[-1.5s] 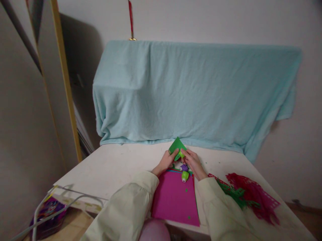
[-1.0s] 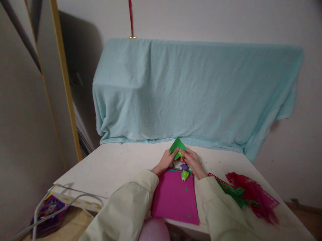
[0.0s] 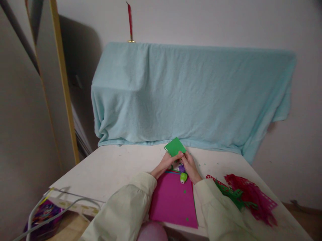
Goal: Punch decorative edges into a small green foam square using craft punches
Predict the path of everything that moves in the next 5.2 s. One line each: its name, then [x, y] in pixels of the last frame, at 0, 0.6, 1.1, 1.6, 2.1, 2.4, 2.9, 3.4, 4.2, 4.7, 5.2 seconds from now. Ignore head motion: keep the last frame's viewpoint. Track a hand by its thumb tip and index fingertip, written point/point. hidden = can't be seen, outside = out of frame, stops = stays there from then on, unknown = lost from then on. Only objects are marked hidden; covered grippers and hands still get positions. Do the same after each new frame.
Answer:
small green foam square: [176, 147] [175, 146] [171, 144] [168, 142] [170, 143] [170, 143] [172, 144] [174, 145] [173, 144] [174, 145] [176, 147]
lime green craft punch: [182, 156] [181, 154] [181, 153] [184, 152] [189, 151] [190, 152] [183, 152] [181, 154] stops
left hand: [183, 154]/[182, 152] [177, 148]/[181, 153] [172, 146]/[176, 150] [168, 145]/[178, 153] [172, 145]/[178, 157] [172, 146]/[178, 156] [174, 148]/[175, 159] [176, 150]/[176, 158] [176, 149]/[175, 157] [177, 150]/[176, 157] [178, 151]/[179, 159]
right hand: [180, 153]/[178, 151] [181, 151]/[179, 153] [180, 151]/[178, 154] [187, 149]/[184, 149] [195, 147]/[185, 153] [196, 147]/[185, 154] [187, 147]/[183, 155] [183, 150]/[181, 156] stops

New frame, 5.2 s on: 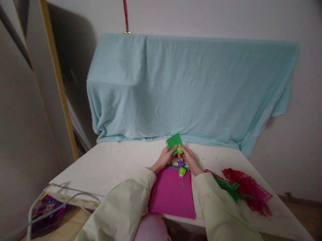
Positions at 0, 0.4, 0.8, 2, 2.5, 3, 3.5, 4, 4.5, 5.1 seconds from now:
left hand: [177, 147]/[177, 154] [178, 146]/[178, 155] [178, 146]/[178, 156] [179, 148]/[183, 155] [184, 151]/[184, 152] [183, 149]/[180, 156] [181, 148]/[182, 155] [176, 146]/[178, 157] stops

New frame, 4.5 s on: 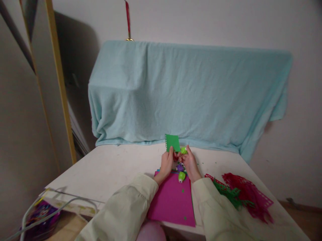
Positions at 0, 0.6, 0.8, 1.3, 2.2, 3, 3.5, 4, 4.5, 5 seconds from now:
left hand: [172, 148]/[177, 159] [174, 149]/[176, 160] [173, 149]/[176, 160] [173, 148]/[176, 157] [176, 150]/[178, 158] stops
right hand: [188, 146]/[180, 154] [187, 146]/[182, 156] [185, 147]/[181, 156] [181, 149]/[178, 154] [179, 150]/[178, 154] [180, 150]/[178, 154] stops

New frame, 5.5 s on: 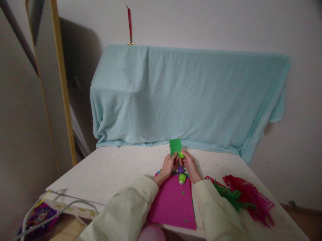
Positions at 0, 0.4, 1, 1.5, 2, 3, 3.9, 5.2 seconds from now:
left hand: [177, 151]/[179, 163] [177, 151]/[179, 163] [177, 152]/[179, 162] [178, 152]/[179, 162] [178, 152]/[179, 162] [178, 152]/[180, 163] [178, 153]/[179, 163] [183, 155]/[184, 153]

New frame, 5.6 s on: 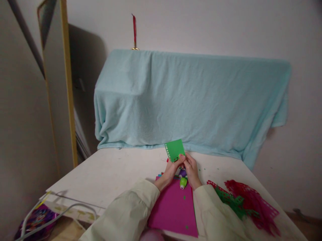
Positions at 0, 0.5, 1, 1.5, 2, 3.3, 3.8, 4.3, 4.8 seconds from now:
small green foam square: [175, 150] [175, 150] [174, 150] [168, 149] [171, 151] stops
left hand: [184, 158]/[184, 159] [183, 158]/[183, 161] [178, 154]/[179, 162] [173, 151]/[179, 156] [178, 155]/[177, 162] [177, 159]/[180, 161] [176, 159]/[179, 163] [177, 159]/[178, 164] [177, 158]/[178, 165]

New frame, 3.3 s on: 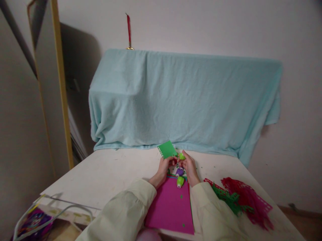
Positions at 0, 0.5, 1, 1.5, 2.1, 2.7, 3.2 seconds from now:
lime green craft punch: [182, 157] [179, 158] [178, 159] stops
right hand: [183, 152]/[180, 157] [181, 153]/[177, 158] [178, 154]/[175, 160] stops

